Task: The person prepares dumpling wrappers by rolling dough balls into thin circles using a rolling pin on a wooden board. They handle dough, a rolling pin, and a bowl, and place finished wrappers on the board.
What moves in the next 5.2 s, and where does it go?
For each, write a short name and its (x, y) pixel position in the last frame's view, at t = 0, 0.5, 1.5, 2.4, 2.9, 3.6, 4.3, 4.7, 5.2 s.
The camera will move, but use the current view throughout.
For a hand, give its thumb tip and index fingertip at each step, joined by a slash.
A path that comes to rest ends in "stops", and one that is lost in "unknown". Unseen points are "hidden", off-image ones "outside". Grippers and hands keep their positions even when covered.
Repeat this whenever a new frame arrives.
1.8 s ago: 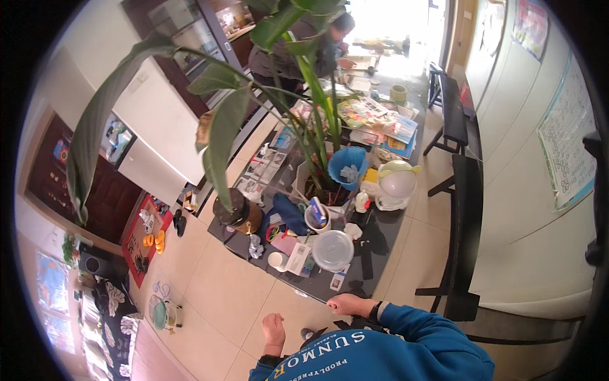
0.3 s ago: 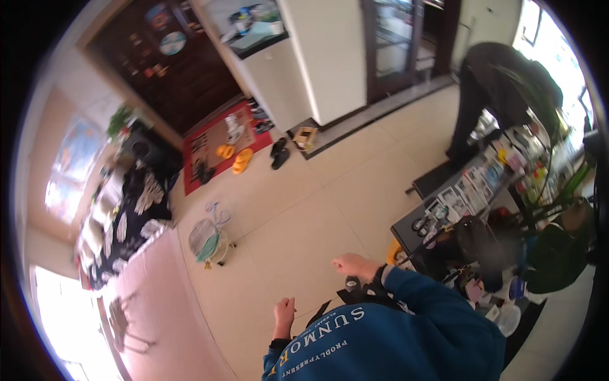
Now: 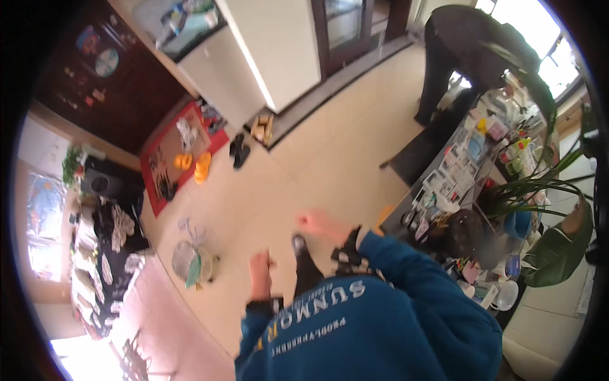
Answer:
left hand: (269, 253)/(270, 264) (261, 146)/(259, 153) (327, 46)/(328, 46) outside/(369, 0) outside outside outside outside outside
right hand: (302, 225)/(301, 226) (295, 128)/(292, 129) (356, 35)/(354, 35) (392, 7)/(392, 8) outside outside outside outside outside

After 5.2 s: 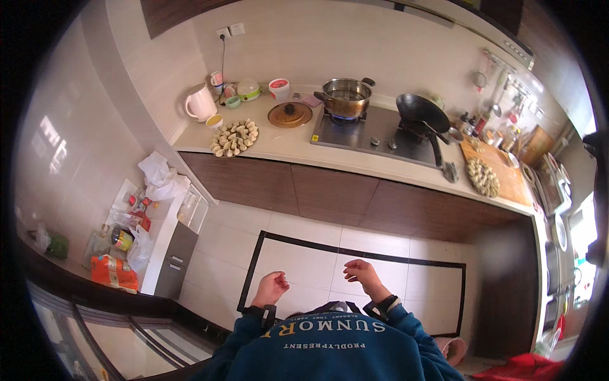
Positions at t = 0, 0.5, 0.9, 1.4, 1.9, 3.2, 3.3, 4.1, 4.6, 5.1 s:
brown glass pot lid: (289, 114) (289, 114) (289, 114) (289, 115) (287, 108) (350, 94) (351, 95) (348, 90) stops
white bowl of yellow pancakes: hidden hidden hidden hidden (282, 114) (266, 112) (264, 109) stops
left hand: (279, 273)/(283, 274) (265, 204)/(269, 205) (265, 143)/(269, 145) (266, 132)/(271, 134) (274, 134)/(276, 135) (269, 131)/(268, 131) (268, 125)/(269, 125) (244, 147)/(246, 147) (268, 147)/(261, 147) (339, 178)/(335, 178)
right hand: (348, 269)/(345, 267) (307, 184)/(307, 182) (293, 142)/(294, 140) (287, 117)/(293, 109) (285, 105)/(290, 99) (353, 89)/(359, 85) (355, 89)/(360, 85) (294, 132)/(296, 132) (300, 162)/(303, 163) (362, 219)/(364, 218)

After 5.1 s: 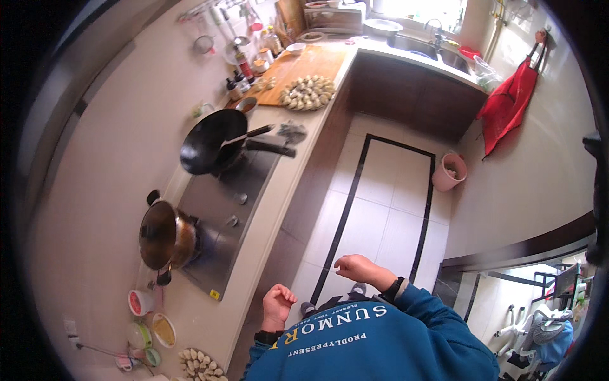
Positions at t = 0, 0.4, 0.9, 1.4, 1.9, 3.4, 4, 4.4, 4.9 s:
left hand: (281, 290)/(281, 295) (322, 222)/(326, 223) (345, 153)/(349, 153) (343, 127)/(346, 126) (372, 87)/(374, 87) (421, 74)/(421, 73) (411, 69)/(412, 72) (378, 63)/(379, 64) (372, 56)/(371, 56)
right hand: (338, 273)/(336, 268) (375, 227)/(373, 223) (396, 171)/(395, 171) (394, 118)/(393, 117) (414, 81)/(412, 81) (433, 79)/(430, 78) (423, 71)/(419, 72) (402, 47)/(399, 50) (391, 34)/(390, 38)

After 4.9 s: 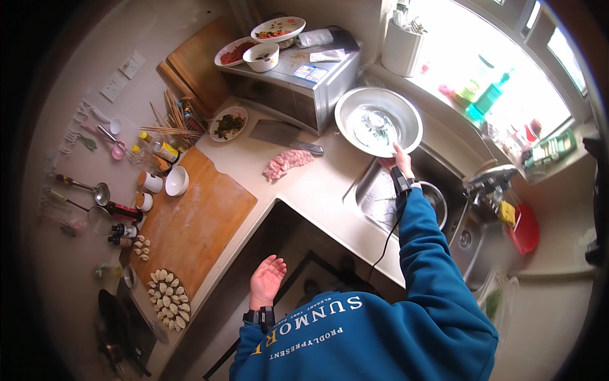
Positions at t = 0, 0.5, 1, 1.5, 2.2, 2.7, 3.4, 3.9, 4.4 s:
large metal basin: (378, 122) (368, 157) (321, 197) (312, 197) (312, 197) (312, 197) (298, 189) (296, 209) (292, 227)
white enamel bowl with green rim: (373, 127) (364, 161) (325, 201) (320, 202) (302, 166) (243, 167) stops
lump of dough: hidden hidden hidden hidden (321, 207) (314, 198) (319, 181) (332, 192) (337, 202)
left hand: (267, 265)/(274, 256) (275, 243)/(282, 233) (272, 232)/(279, 225) (273, 242)/(279, 235) (287, 186)/(302, 184) (244, 184)/(245, 177) (292, 225)/(297, 221) (295, 234)/(299, 228) (294, 241)/(295, 230)
right hand: (393, 143)/(389, 146) (396, 195)/(395, 191) (358, 223)/(358, 211) (323, 212)/(321, 185) (334, 156)/(315, 159) (317, 215)/(305, 194) (321, 190)/(320, 172) (334, 192)/(329, 187) (339, 207)/(332, 200)

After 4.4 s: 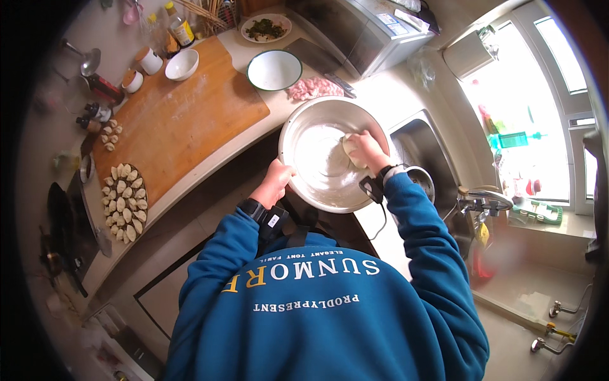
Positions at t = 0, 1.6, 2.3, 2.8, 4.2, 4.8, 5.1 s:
large metal basin: (334, 154) (302, 182) (186, 307) (166, 346) (113, 324) (112, 303) (107, 283)
lump of dough: (352, 150) (304, 201) (170, 121) (130, 133) stops
dark wooden cabinet door: hidden hidden (138, 269) (138, 269) (119, 276) (126, 293) (126, 301)
left hand: (295, 171)/(297, 160) (268, 206)/(264, 187) (215, 326)/(209, 319) (200, 351)/(197, 343) (128, 340)/(129, 334) (118, 317)/(119, 315) (112, 293)/(114, 290)
right hand: (347, 155)/(342, 146) (295, 200)/(289, 194) (158, 131)/(142, 121) (175, 299)/(171, 299) (118, 286)/(120, 285) (146, 317)/(149, 315) (148, 320)/(152, 319)

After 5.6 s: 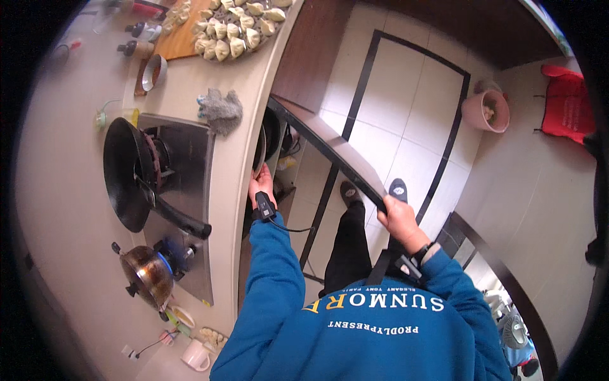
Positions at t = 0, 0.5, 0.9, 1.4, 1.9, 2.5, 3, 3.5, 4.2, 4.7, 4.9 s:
dark wooden cabinet door: (331, 149) (326, 149) (329, 154) (250, 225) (225, 239) (220, 162) (220, 162) hidden hidden hidden hidden
left hand: (249, 170)/(252, 165) (248, 161)/(252, 155) (253, 186)/(265, 182) (286, 266)/(295, 255) (237, 237)/(253, 223) (239, 240)/(259, 221) (242, 96)/(247, 91) (239, 87)/(240, 80) (236, 80)/(231, 76) (234, 81)/(225, 86) (224, 85)/(221, 93)
right hand: (378, 212)/(386, 205) (378, 216)/(387, 211) (374, 217)/(381, 210) (311, 259)/(294, 240) (322, 225)/(315, 216) (387, 129)/(379, 121) (365, 29)/(355, 28) outside outside outside/(265, 2) (274, 1)/(264, 5)

